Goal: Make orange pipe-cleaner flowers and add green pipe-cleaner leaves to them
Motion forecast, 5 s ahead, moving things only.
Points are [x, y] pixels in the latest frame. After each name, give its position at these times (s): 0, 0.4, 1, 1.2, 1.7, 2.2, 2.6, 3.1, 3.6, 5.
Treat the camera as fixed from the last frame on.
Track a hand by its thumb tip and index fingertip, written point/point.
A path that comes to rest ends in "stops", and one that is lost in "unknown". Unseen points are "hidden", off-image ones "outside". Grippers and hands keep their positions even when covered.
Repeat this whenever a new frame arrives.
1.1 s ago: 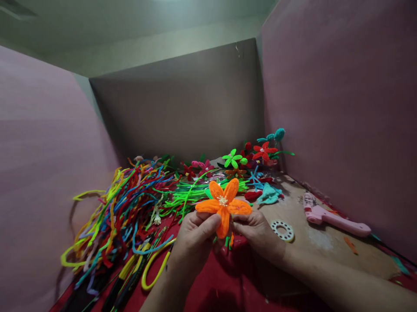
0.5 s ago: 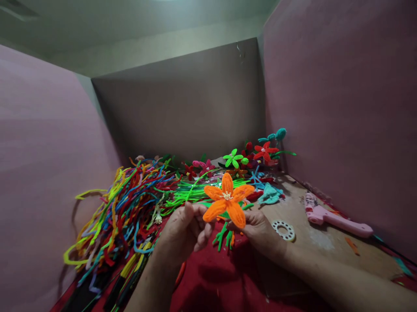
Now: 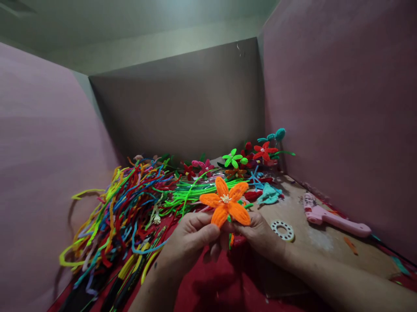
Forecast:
orange pipe-cleaner flower with green leaf: [225, 204] [222, 210] [218, 226] [215, 223] [220, 213] [212, 219] [211, 230] [229, 183] [230, 183] [233, 184]
left hand: [217, 226]/[226, 239] [191, 198]/[190, 192] [210, 214]/[217, 194] [208, 209]/[207, 188] [204, 207]/[196, 231] [188, 187]/[197, 191] [211, 191]/[212, 199] [196, 190]/[197, 192] [217, 214]/[217, 197] [237, 223]/[240, 224]
right hand: [227, 227]/[230, 239] [227, 233]/[225, 239] [224, 248]/[216, 251] [225, 245]/[219, 252] [226, 235]/[222, 243] [227, 238]/[226, 251] [227, 244]/[224, 257] [229, 216]/[231, 227] [232, 214]/[231, 218] [231, 214]/[229, 215]

